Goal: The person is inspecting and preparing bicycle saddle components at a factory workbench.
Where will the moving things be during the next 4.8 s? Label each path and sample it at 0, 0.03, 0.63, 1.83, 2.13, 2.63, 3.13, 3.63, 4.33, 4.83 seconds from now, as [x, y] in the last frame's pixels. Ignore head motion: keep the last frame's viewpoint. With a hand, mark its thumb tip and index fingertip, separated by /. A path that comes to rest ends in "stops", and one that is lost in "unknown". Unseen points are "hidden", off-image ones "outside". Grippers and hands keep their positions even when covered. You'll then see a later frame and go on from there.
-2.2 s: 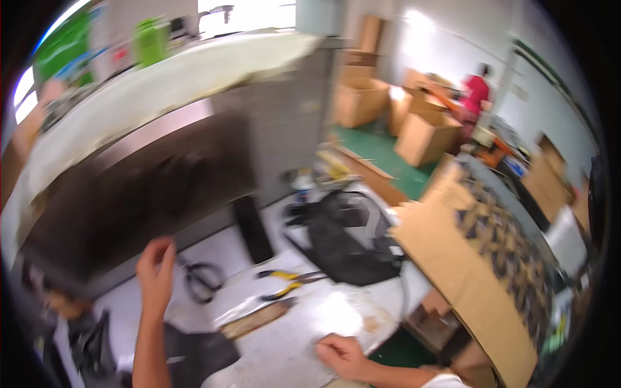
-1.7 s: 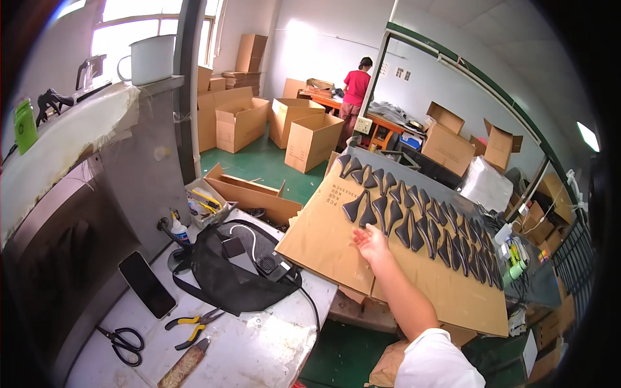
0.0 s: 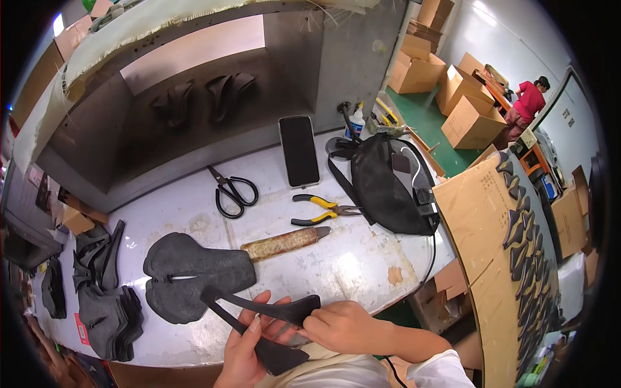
black split foam saddle pad: [272, 330] [272, 330] [254, 338] [269, 332] [269, 332] [269, 332] [269, 332] [269, 332] [276, 348] [281, 347]
black fabric saddle cover: [197, 272] [197, 272] [197, 272] [182, 272] [167, 281] [174, 365] [300, 360] [320, 346] [277, 313] [269, 313]
left hand: [256, 321]/[264, 295] [256, 320]/[263, 294] [283, 358]/[256, 318] [229, 272]/[227, 272] [103, 290]/[108, 281] outside/[176, 384] [270, 385]/[278, 358] [288, 377]/[290, 359] [250, 351]/[225, 311] [244, 345]/[220, 319]
right hand: [309, 334]/[320, 328] [310, 334]/[321, 329] [416, 319]/[423, 313] [252, 307]/[251, 285] [249, 307]/[249, 283] [271, 344]/[265, 322] [382, 383]/[380, 366] [401, 374]/[401, 366] [339, 327]/[348, 328] [338, 326]/[343, 316]

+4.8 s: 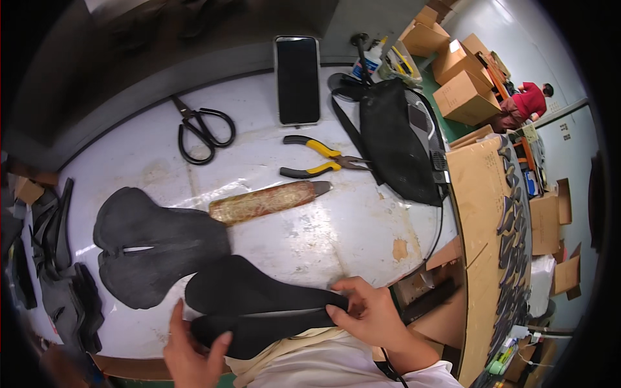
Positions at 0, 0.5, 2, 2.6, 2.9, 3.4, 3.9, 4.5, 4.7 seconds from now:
black split foam saddle pad: [260, 326] [267, 327] [359, 299] [401, 282] [408, 292] [406, 296] [397, 298] [372, 299] [369, 300]
black fabric saddle cover: [252, 307] [278, 354] [312, 363] [401, 332] [396, 337] [408, 332] [395, 307] [369, 307] [363, 311]
left hand: [220, 336]/[186, 305] [210, 358]/[204, 336] [256, 358]/[262, 346] [278, 362]/[281, 354] [280, 364]/[281, 356] [289, 370]/[288, 366] [292, 374]/[303, 347] [275, 370]/[287, 347] [281, 374]/[291, 348]
right hand: [333, 309]/[339, 296] [348, 280]/[293, 282] [333, 307]/[319, 277] [312, 369]/[291, 348] [302, 359]/[296, 346] [308, 362]/[313, 357] [331, 361]/[316, 359] [321, 341]/[302, 333] [307, 350]/[292, 333]

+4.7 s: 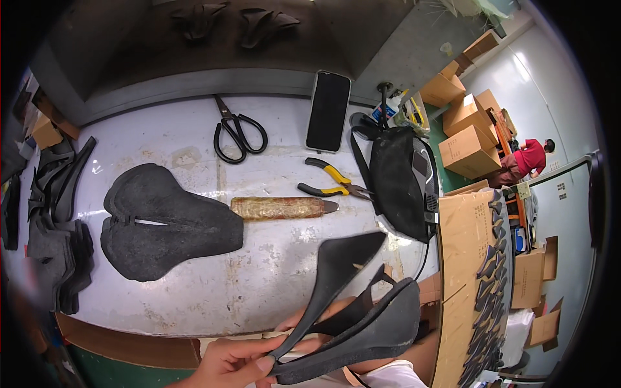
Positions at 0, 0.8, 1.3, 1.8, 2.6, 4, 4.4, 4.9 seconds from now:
black split foam saddle pad: [351, 315] [297, 313] [300, 312] [292, 332] [294, 347] [288, 367] [291, 341] [287, 306]
black fabric saddle cover: [351, 313] [305, 302] [309, 302] [308, 338] [314, 357] [287, 387] [305, 361] [283, 319]
left hand: [269, 363]/[281, 340] [268, 310]/[238, 262] [271, 320]/[237, 275] [263, 340]/[252, 292] [262, 359]/[260, 303] [282, 373]/[285, 348] [271, 355]/[254, 307] [289, 375]/[238, 305]
right hand: [299, 340]/[286, 325] [279, 342]/[276, 326] [281, 342]/[276, 330] [306, 334]/[300, 325] [296, 343]/[302, 334] [291, 380]/[302, 354] [288, 342]/[309, 283] [298, 335]/[297, 331]

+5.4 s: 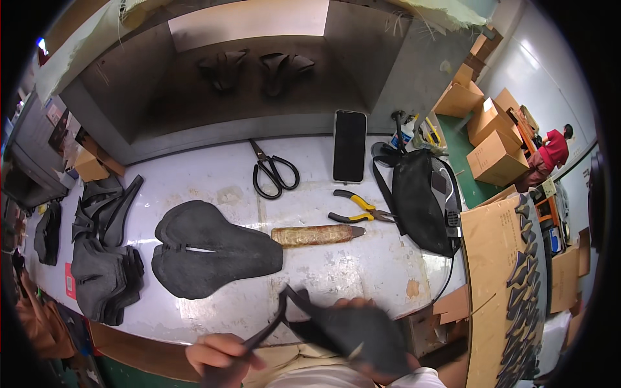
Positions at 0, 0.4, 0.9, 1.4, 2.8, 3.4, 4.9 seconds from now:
black split foam saddle pad: [335, 335] [312, 346] [328, 352] [322, 364] [326, 351] stops
black fabric saddle cover: [315, 335] [325, 361] [322, 364] [320, 372] [317, 372] [332, 369] [320, 337]
left hand: [214, 376]/[212, 334] [278, 362]/[279, 328] [307, 369]/[317, 330] [297, 374]/[318, 347] [302, 366]/[310, 335] [311, 371]/[320, 343] [309, 374]/[317, 346]
right hand: [357, 305]/[340, 325] [339, 331]/[325, 322] [345, 342]/[324, 344] [347, 342]/[322, 353] [323, 364]/[318, 342] [329, 340]/[317, 345] [332, 329]/[310, 344]

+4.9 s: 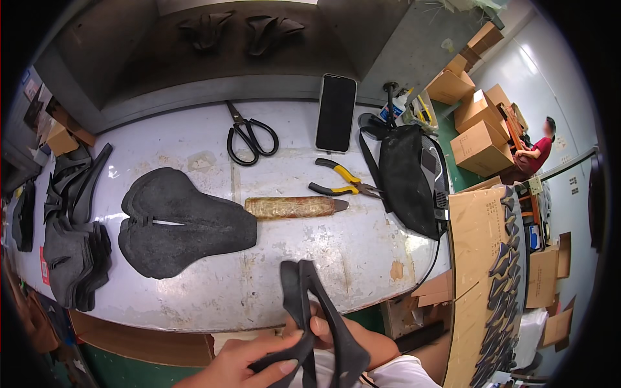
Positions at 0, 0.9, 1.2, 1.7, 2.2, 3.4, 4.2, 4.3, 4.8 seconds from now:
black split foam saddle pad: [312, 339] [300, 319] [297, 322] [309, 323] [277, 289] [240, 274] [224, 297] hidden hidden
black fabric saddle cover: [301, 325] [300, 328] [298, 327] [303, 300] [278, 277] [243, 264] [227, 317] [204, 314] [244, 332]
left hand: [290, 366]/[297, 336] [271, 342]/[260, 300] [270, 341]/[261, 300] [287, 349]/[272, 307] [263, 317]/[228, 274] [242, 309]/[203, 271] [242, 315]/[219, 280] [239, 321]/[230, 277] [281, 341]/[275, 294]
right hand: [315, 317]/[289, 332] [294, 362]/[260, 315] [286, 363]/[262, 310] [299, 331]/[294, 263] [293, 330]/[299, 357] [295, 357]/[294, 313] [292, 374]/[298, 359] [295, 338]/[299, 310] [277, 313]/[284, 313]

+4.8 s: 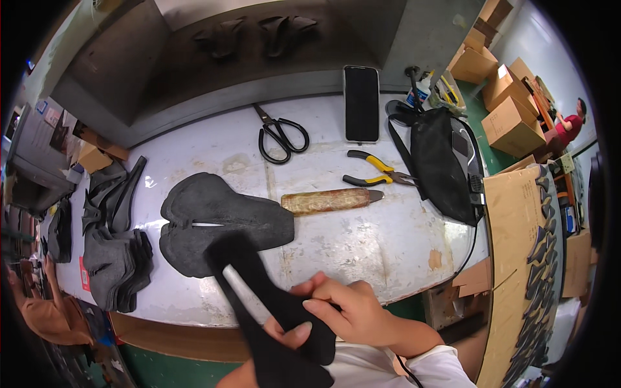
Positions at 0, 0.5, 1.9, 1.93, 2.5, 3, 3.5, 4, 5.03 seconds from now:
black fabric saddle cover: [279, 325] [275, 330] [250, 330] [256, 324] [257, 336] [284, 329] [292, 346] [306, 346] [294, 301]
left hand: [316, 333]/[311, 288] [324, 338]/[320, 308] [284, 309]/[292, 309] [278, 299]/[287, 310] [231, 287]/[289, 302] [258, 299]/[287, 279] [301, 317]/[312, 273] [298, 309]/[300, 298] [327, 334]/[327, 319]
right hand: [312, 306]/[319, 306] [320, 307]/[325, 307] [352, 311]/[322, 319] [346, 318]/[323, 320] [308, 309]/[316, 315] [327, 290]/[326, 297] [308, 292]/[318, 293] [310, 285]/[314, 285] [337, 321]/[332, 326]

